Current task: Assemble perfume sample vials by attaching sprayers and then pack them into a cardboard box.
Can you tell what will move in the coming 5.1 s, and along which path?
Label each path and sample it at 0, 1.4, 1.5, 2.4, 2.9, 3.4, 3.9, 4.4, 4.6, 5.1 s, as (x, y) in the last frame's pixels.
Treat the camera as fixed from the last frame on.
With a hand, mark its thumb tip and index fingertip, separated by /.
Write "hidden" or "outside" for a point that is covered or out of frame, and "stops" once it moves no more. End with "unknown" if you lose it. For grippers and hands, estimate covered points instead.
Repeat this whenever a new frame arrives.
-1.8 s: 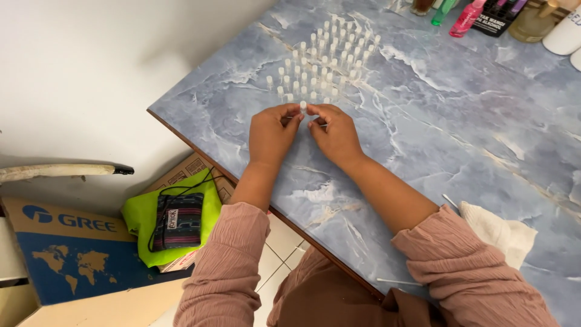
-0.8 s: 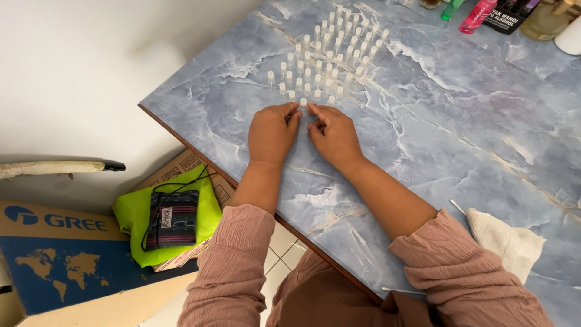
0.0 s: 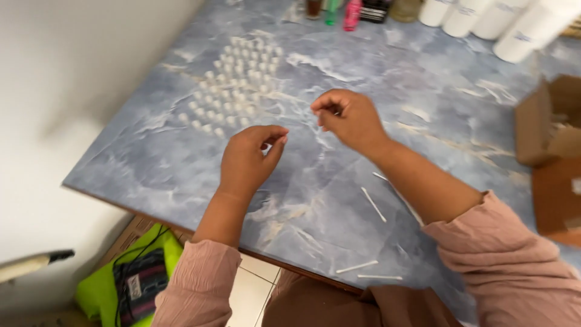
small uncapped glass vial: hidden hidden hidden hidden hidden hidden hidden hidden outside (440, 142)
left hand: (282, 140)/(283, 131) (410, 160)/(419, 157) (410, 160)/(419, 157) (461, 128)/(473, 123) outside outside outside outside outside (458, 145)/(463, 143)
right hand: (321, 113)/(316, 109) (424, 157)/(422, 153) (423, 156)/(421, 152) (520, 130)/(523, 121) outside outside outside outside outside (441, 140)/(446, 140)

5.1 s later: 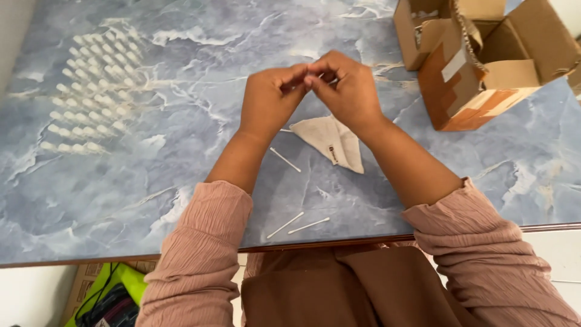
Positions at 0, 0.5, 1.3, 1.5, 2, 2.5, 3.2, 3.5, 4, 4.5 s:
small uncapped glass vial: (304, 79) (287, 91) (281, 90) (281, 90) (281, 89) (280, 90) (279, 87) (285, 90) (297, 96) (291, 94)
white wiping cloth: (330, 141) (330, 141) (330, 141) (330, 141) (330, 141) (330, 141) (333, 139) (322, 119) (309, 119) (300, 119)
white cotton swab: (286, 131) (286, 131) (286, 131) (292, 128) (293, 108) (302, 100) (287, 98) (287, 98) (287, 98) hidden
left hand: (314, 76)/(322, 73) (288, 101)/(289, 85) (283, 99)/(285, 82) (284, 99)/(285, 83) (284, 99)/(285, 82) (286, 99)/(284, 83) (285, 96)/(283, 80) (290, 99)/(290, 81) (303, 108)/(300, 90) (300, 105)/(295, 88)
right hand: (309, 77)/(312, 75) (293, 112)/(297, 81) (300, 135)/(299, 127) (304, 130)/(305, 130) (305, 113)/(307, 113) (311, 109)/(306, 100) (313, 127)/(319, 120) (319, 92)/(319, 91) (311, 91)/(318, 77) (304, 97)/(305, 91)

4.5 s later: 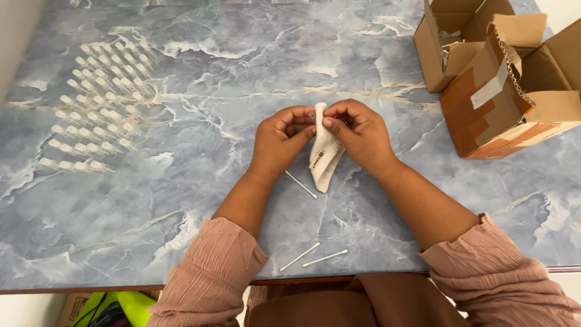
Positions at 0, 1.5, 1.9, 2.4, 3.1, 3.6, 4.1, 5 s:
small uncapped glass vial: (310, 116) hidden hidden hidden hidden (321, 123) (318, 119) (296, 106)
white wiping cloth: (325, 149) (336, 144) (339, 141) (339, 147) (336, 148) (335, 139) (333, 136) (335, 170)
left hand: (320, 129)/(315, 109) (317, 123)/(318, 114) (320, 122)/(320, 111) (315, 122)/(318, 111) (314, 122)/(316, 111) (322, 124)/(322, 115) (318, 121)/(319, 112) (292, 105)/(296, 96)
right hand: (324, 119)/(325, 113) (320, 129)/(317, 121) (329, 118)/(334, 106) (321, 128)/(322, 118) (319, 126)/(322, 115) (333, 110)/(334, 106) (335, 108)/(334, 104) (317, 157)/(316, 148)

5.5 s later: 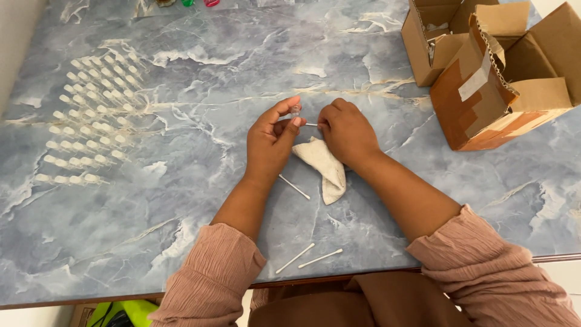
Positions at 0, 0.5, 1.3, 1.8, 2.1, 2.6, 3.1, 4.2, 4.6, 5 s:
small uncapped glass vial: (293, 111) (287, 113) (296, 122) (293, 121) (295, 122) (299, 125) (299, 127) (307, 124) (303, 129) (303, 127)
white cotton swab: (314, 124) (320, 107) (308, 121) (311, 121) (309, 120) (309, 124) (309, 126) (317, 121) stops
left hand: (297, 118)/(295, 99) (291, 119)/(286, 97) (305, 126)/(299, 107) (303, 125)/(297, 106) (306, 128)/(299, 109) (308, 128)/(302, 112) (308, 130)/(304, 113) (302, 123)/(315, 113) (311, 131)/(316, 115) (306, 127)/(309, 116)
right hand: (321, 125)/(324, 122) (335, 104)/(340, 109) (317, 119)/(319, 119) (324, 121)/(324, 121) (323, 115)/(326, 118) (319, 118)/(324, 124) (325, 123)/(326, 128) (323, 114)/(325, 119) (327, 119)/(329, 124) (333, 111)/(334, 121)

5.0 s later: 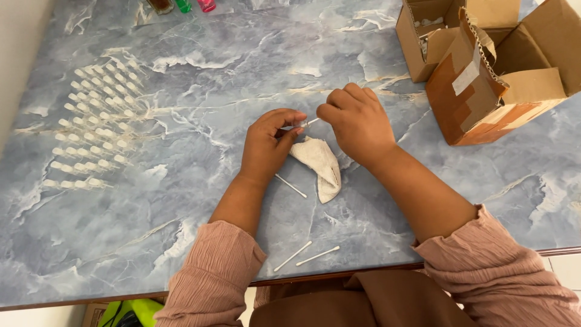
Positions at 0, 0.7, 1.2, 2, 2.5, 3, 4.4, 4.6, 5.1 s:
small uncapped glass vial: (298, 126) (296, 128) (285, 114) (304, 103) (311, 102) (310, 100) hidden hidden hidden
white cotton swab: (312, 122) (311, 125) (315, 130) (310, 155) (310, 155) (310, 155) (310, 155) hidden hidden
left hand: (301, 127)/(303, 116) (303, 130)/(299, 118) (291, 119)/(289, 104) (307, 109)/(307, 94) (310, 110)/(311, 91) (311, 111)/(308, 88) outside (421, 3)/(420, 13) (423, 23)/(423, 22)
right hand: (327, 110)/(329, 120) (321, 119)/(327, 124) (328, 129)/(326, 126) (320, 108)/(311, 99) (323, 117)/(317, 102) (322, 117)/(317, 101) outside outside (444, 28)/(436, 30)

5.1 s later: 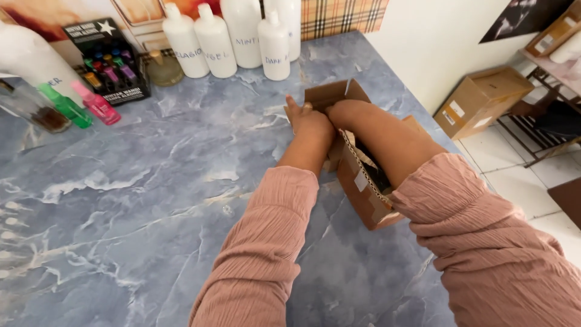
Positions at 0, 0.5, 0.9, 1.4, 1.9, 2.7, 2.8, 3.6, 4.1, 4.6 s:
left hand: (317, 129)/(320, 122) (319, 128)/(322, 129) (319, 130)/(322, 131) (318, 133)/(322, 134) (319, 132)/(321, 132) (318, 133)/(321, 134) (318, 131)/(321, 135) (311, 131)/(320, 126) (310, 131)/(319, 123) (321, 89)/(330, 78)
right hand: (342, 114)/(338, 114) (339, 117)/(340, 122) (340, 120)/(335, 121) (341, 111)/(340, 116) (350, 110)/(349, 113) (343, 119)/(342, 127) (341, 118)/(340, 125) (347, 117)/(345, 119) (342, 117)/(342, 121) (344, 82)/(336, 67)

